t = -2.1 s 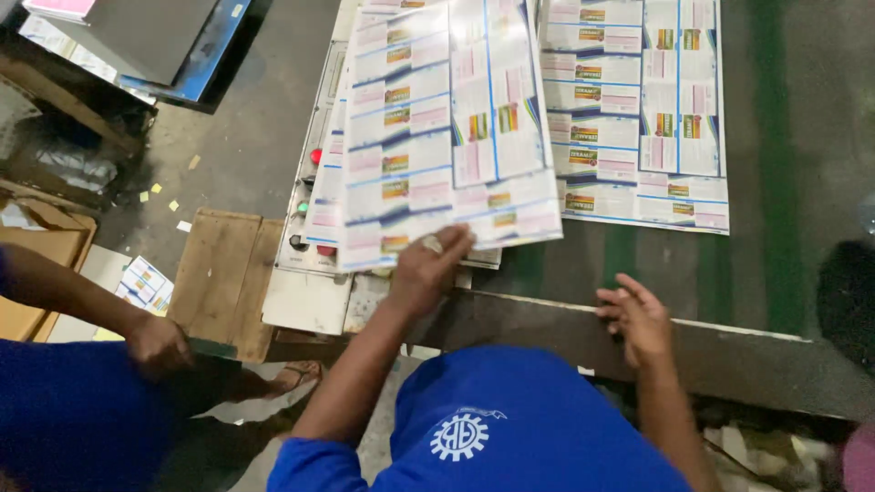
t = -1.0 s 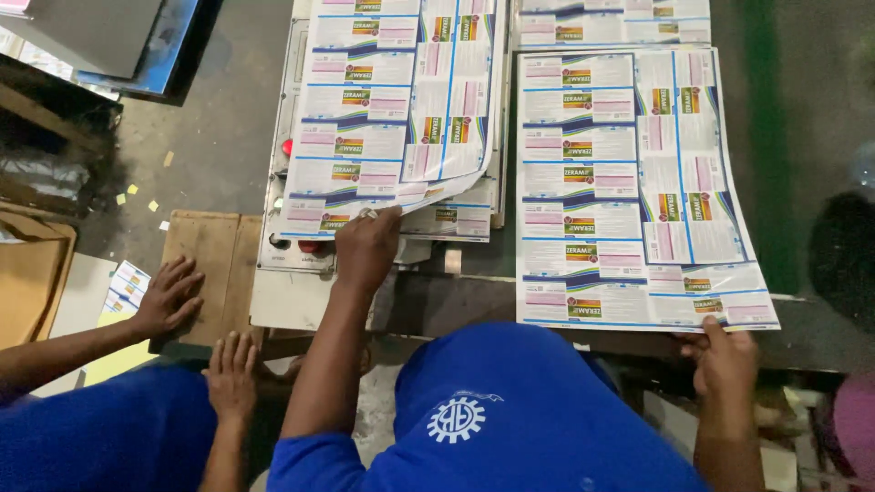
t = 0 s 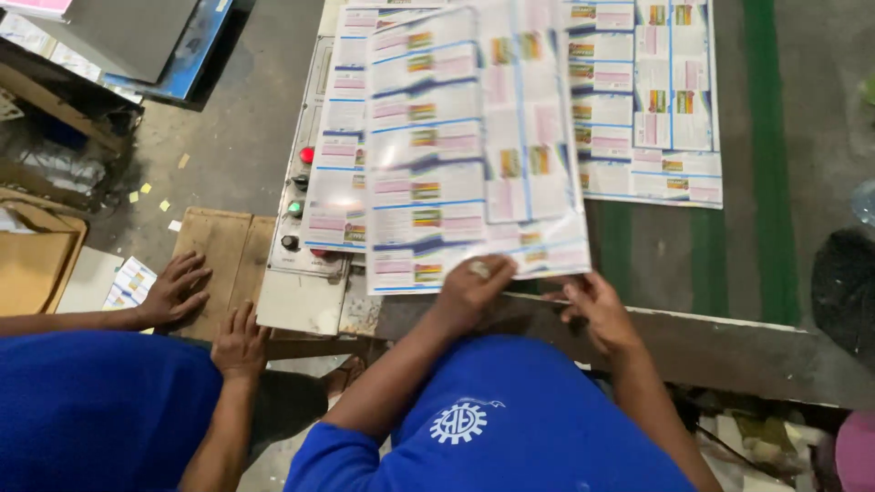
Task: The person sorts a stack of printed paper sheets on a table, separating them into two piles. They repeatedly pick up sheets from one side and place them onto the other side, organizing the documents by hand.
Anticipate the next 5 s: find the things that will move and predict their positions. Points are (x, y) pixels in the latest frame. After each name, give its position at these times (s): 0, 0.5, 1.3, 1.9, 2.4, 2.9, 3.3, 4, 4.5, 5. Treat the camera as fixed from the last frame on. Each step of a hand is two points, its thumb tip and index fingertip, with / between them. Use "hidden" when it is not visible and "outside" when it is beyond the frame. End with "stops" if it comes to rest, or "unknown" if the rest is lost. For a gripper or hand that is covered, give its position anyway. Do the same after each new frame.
printed label sheet: (476, 148) (575, 176) (626, 163) (641, 43) (641, 43) (641, 43) (641, 43) hidden hidden hidden
printed label sheet: hidden (401, 131) (412, 130) (409, 120) (437, 133) (573, 149) (646, 152) (632, 14) stops
printed label sheet: hidden hidden hidden hidden hidden (401, 133) (402, 117) (407, 115) (518, 144) (635, 184)
printed label sheet: hidden hidden hidden hidden hidden hidden hidden hidden (379, 131) (406, 115)
left hand: (500, 286)/(510, 263) (444, 265)/(441, 227) (413, 238)/(415, 230) (401, 221)/(403, 211) (436, 250)/(444, 234) (475, 267)/(476, 240) (418, 241)/(420, 227) (399, 219)/(404, 201) (489, 275)/(486, 246) (405, 231)/(407, 219)
right hand: (576, 281)/(572, 263) (691, 295)/(691, 286) (703, 280)/(705, 272) (611, 217)/(638, 190) (551, 233)/(556, 215) (630, 273)/(633, 261) (688, 290)/(687, 282) (620, 241)/(626, 228) (612, 258)/(613, 246) (715, 315)/(714, 307)

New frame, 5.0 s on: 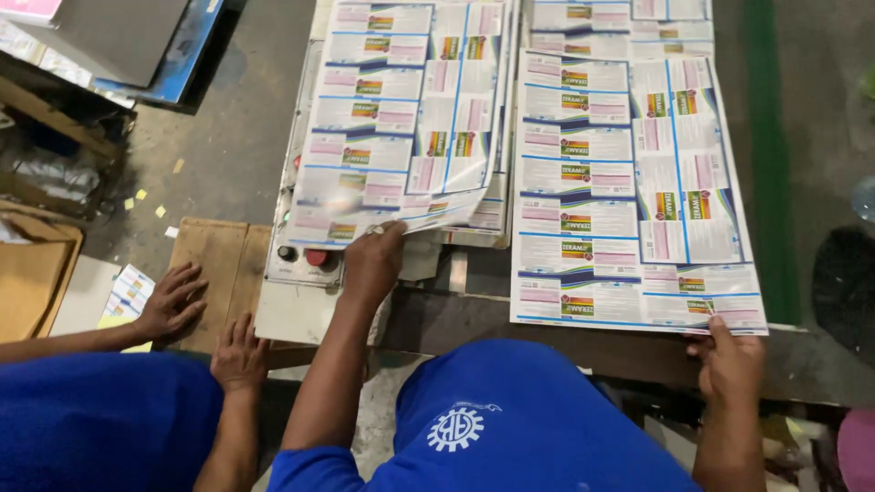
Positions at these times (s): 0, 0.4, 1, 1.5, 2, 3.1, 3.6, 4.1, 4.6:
printed label sheet: (629, 191) (623, 151) (628, 45) (628, 45) (628, 45) hidden hidden hidden hidden
printed label sheet: (399, 123) (399, 136) (430, 141) (567, 168) (640, 196) (617, 32) (617, 32) (617, 32) hidden
printed label sheet: hidden hidden hidden (393, 139) (403, 125) (478, 164) (627, 186) (626, 185) (613, 127)
printed label sheet: hidden hidden hidden hidden hidden (350, 100) (350, 100) (415, 104) (423, 154)
left hand: (400, 239)/(403, 227) (411, 260)/(409, 246) (453, 259)/(471, 238) (462, 276)/(459, 247) (401, 232)/(404, 222) (519, 299)/(521, 267) (445, 251)/(420, 206) (402, 217)/(405, 209) (435, 267)/(439, 251)
right hand: (714, 318)/(713, 309) (693, 259)/(692, 251) (567, 276)/(564, 257) (653, 274)/(657, 261) (719, 317)/(723, 307) (563, 275)/(557, 264) (709, 311)/(710, 301) (694, 312)/(692, 305) (649, 277)/(650, 264)

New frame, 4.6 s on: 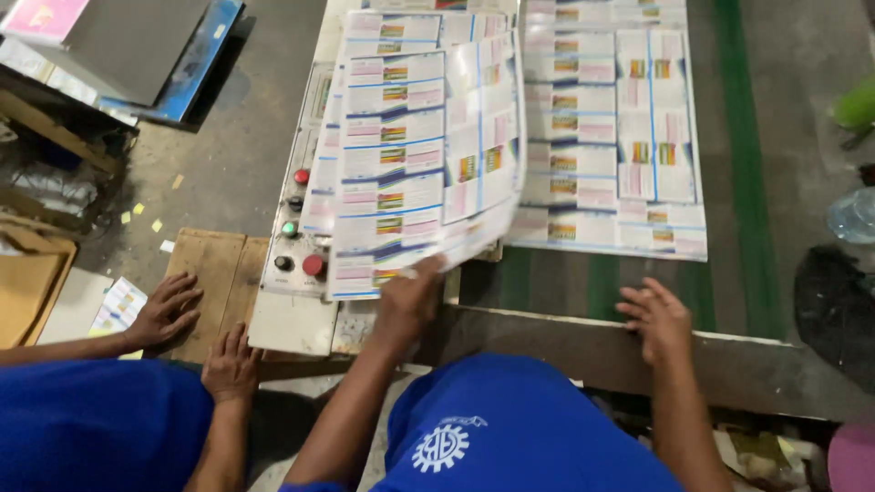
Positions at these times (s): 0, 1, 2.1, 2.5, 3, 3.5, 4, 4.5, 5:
printed label sheet: (431, 164) (636, 215) (578, 108) (578, 108) (578, 108) (578, 108) hidden hidden hidden
printed label sheet: hidden (417, 116) (446, 141) (461, 195) (610, 212) (635, 179) (613, 100) stops
printed label sheet: hidden hidden hidden (393, 128) (411, 114) (421, 132) (411, 147) (499, 173) (625, 210)
left hand: (437, 275)/(441, 259) (413, 228)/(416, 211) (474, 254)/(486, 235) (479, 270)/(475, 241) (403, 221)/(406, 211) (420, 243)/(419, 237) (385, 218)/(385, 213) (522, 306)/(526, 286) (429, 266)/(426, 230)
right hand: (646, 290)/(647, 277) (710, 338)/(712, 330) (594, 297)/(591, 281) (616, 289)/(613, 279) (706, 345)/(706, 337) (677, 306)/(675, 295) (653, 292)/(651, 279) (564, 290)/(558, 278) (714, 330)/(721, 316)

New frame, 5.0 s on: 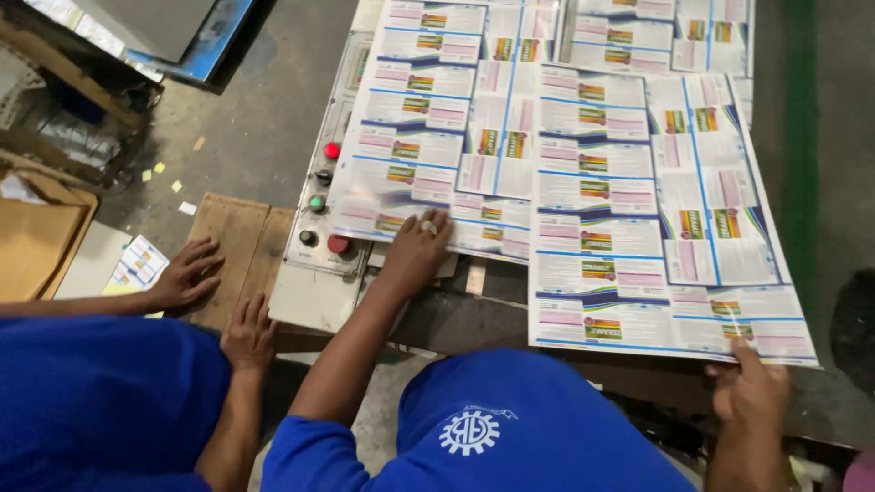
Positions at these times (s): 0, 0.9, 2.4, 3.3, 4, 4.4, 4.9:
printed label sheet: (654, 212) (640, 137) (640, 137) hidden hidden hidden hidden
printed label sheet: (448, 126) (450, 144) (661, 196) (741, 88) (741, 88) hidden hidden
printed label sheet: hidden hidden (468, 119) (554, 185) (692, 194) (705, 198) (697, 105)
printed label sheet: hidden hidden hidden (385, 95) (318, 91) (414, 102) (439, 171)
left hand: (447, 255)/(448, 218) (428, 249)/(437, 233) (437, 219)/(439, 212) (548, 292)/(539, 290) (252, 125)/(253, 135) (453, 200)/(457, 194) (482, 266)/(488, 255)
right hand: (735, 341)/(743, 328) (679, 276)/(682, 264) (700, 322)/(697, 312) (579, 286)/(567, 276) (694, 314)/(702, 305) (703, 308)/(708, 298) (672, 261)/(676, 252)

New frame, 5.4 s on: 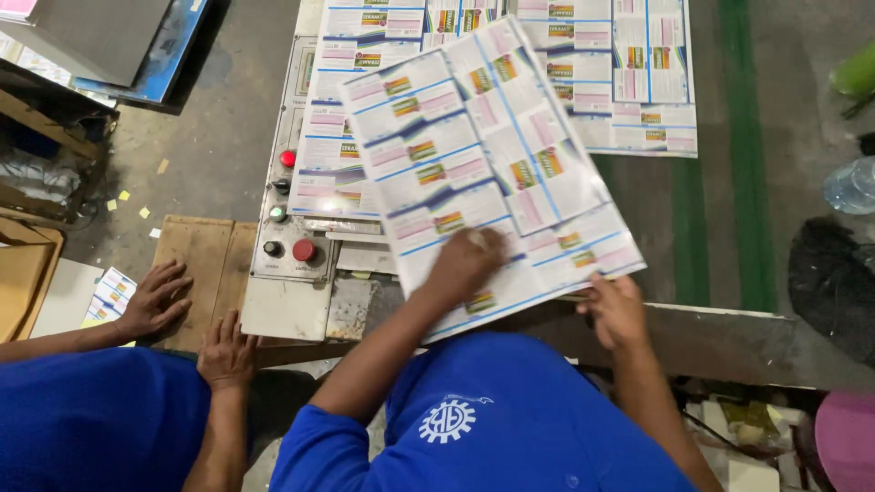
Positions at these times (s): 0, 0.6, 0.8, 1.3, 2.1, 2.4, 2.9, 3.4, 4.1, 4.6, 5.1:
printed label sheet: (485, 178) (629, 191) (615, 182) (603, 21) (603, 21) (603, 21) (603, 21) hidden hidden hidden hidden
printed label sheet: (362, 68) (405, 99) (408, 90) (405, 95) (505, 166) (599, 177) (607, 183) (605, 10) stops
printed label sheet: hidden hidden hidden hidden (372, 101) (372, 101) (372, 101) (348, 114) (401, 111) (591, 155) (614, 136)
left hand: (497, 260)/(497, 245) (416, 205)/(414, 196) (413, 189)/(411, 188) (409, 203)/(407, 198) (457, 244)/(456, 226) (423, 234)/(419, 202) (414, 222)/(409, 205) (394, 188)/(386, 189) (469, 231)/(476, 220) (444, 243)/(433, 205) (413, 217)/(413, 211)
right hand: (592, 275)/(588, 269) (699, 318)/(698, 307) (679, 309)/(677, 299) (666, 255)/(666, 245) (594, 265)/(593, 255) (675, 296)/(679, 287) (681, 301)/(684, 292) (664, 264)/(664, 251) (534, 265)/(528, 237) (657, 282)/(658, 270) (661, 252)/(656, 247)

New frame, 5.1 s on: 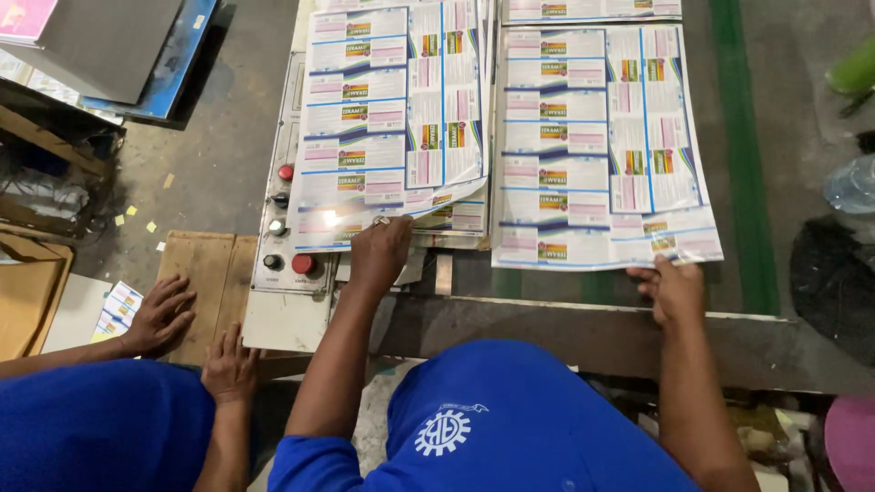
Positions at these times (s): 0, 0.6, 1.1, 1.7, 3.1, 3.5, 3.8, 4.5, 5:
printed label sheet: (602, 144) (589, 37) (589, 37) (589, 37) hidden hidden hidden hidden hidden
printed label sheet: (396, 123) (452, 149) (588, 187) (609, 176) (598, 38) (598, 38) (598, 38) hidden hidden
printed label sheet: hidden hidden (397, 121) (396, 105) (609, 182) (617, 198) (605, 163) (539, 78) (539, 78)
printed label sheet: hidden hidden hidden hidden (400, 118) (397, 110) (402, 122) (471, 170) (589, 189)
left hand: (408, 228)/(408, 221) (502, 274)/(504, 256) (423, 248)/(410, 214) (397, 208)/(394, 211) (414, 239)/(411, 208) (396, 214)/(398, 212) (403, 224)/(403, 221) (520, 305)/(520, 287) (421, 231)/(413, 199)
right hand: (658, 254)/(654, 249) (542, 276)/(534, 260) (665, 294)/(662, 286) (672, 297)/(668, 288) (690, 308)/(689, 299) (691, 325)/(686, 318) (667, 280)/(663, 274) (549, 283)/(542, 275) (676, 306)/(677, 294)

